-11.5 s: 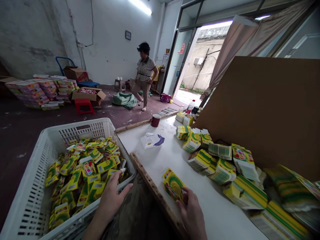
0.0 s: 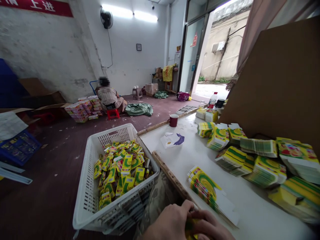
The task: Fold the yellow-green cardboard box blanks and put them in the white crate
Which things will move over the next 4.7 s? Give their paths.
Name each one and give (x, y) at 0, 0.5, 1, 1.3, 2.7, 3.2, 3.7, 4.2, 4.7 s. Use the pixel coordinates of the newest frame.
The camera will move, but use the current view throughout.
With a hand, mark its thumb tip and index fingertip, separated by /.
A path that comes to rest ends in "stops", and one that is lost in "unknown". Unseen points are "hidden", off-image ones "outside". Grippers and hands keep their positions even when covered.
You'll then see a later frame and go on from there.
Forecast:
yellow-green cardboard box: (192, 227) (194, 229) (195, 214) (191, 204) hidden hidden hidden hidden hidden
yellow-green cardboard box: (212, 191) (212, 191) (212, 191) (212, 191) (209, 186) (195, 184) (189, 197) (201, 216) (203, 221)
left hand: outside/(198, 214) outside/(196, 219) (198, 234)/(186, 194) (182, 192)/(175, 186) unknown

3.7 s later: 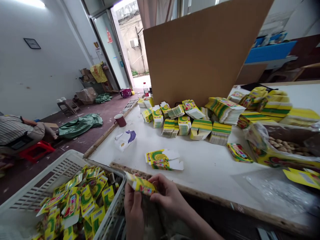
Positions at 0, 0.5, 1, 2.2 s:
yellow-green cardboard box: (142, 185) (153, 192) (157, 193) (152, 188)
left hand: (136, 187)/(139, 179) (163, 202)/(154, 179) (165, 204)/(158, 181) (154, 197)/(144, 180)
right hand: (147, 198)/(148, 188) (158, 192)/(154, 174) (157, 199)/(151, 175) (162, 194)/(156, 187)

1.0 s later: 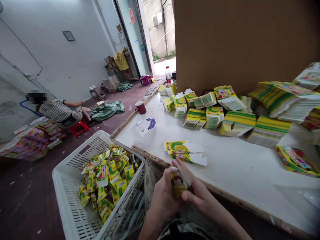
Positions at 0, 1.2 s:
yellow-green cardboard box: (178, 183) (173, 177)
left hand: (183, 193)/(178, 171) (173, 184)/(164, 168)
right hand: (177, 188)/(171, 164) (182, 184)/(176, 177)

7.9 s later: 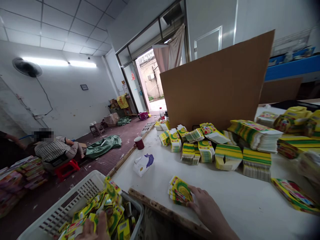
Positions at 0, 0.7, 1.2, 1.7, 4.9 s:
yellow-green cardboard box: (182, 191) (181, 192) (183, 191) (180, 190) (192, 231)
right hand: (190, 202)/(186, 190) (194, 204)/(189, 190) (191, 203)/(191, 191) (187, 199)/(190, 186) (200, 239)/(190, 219)

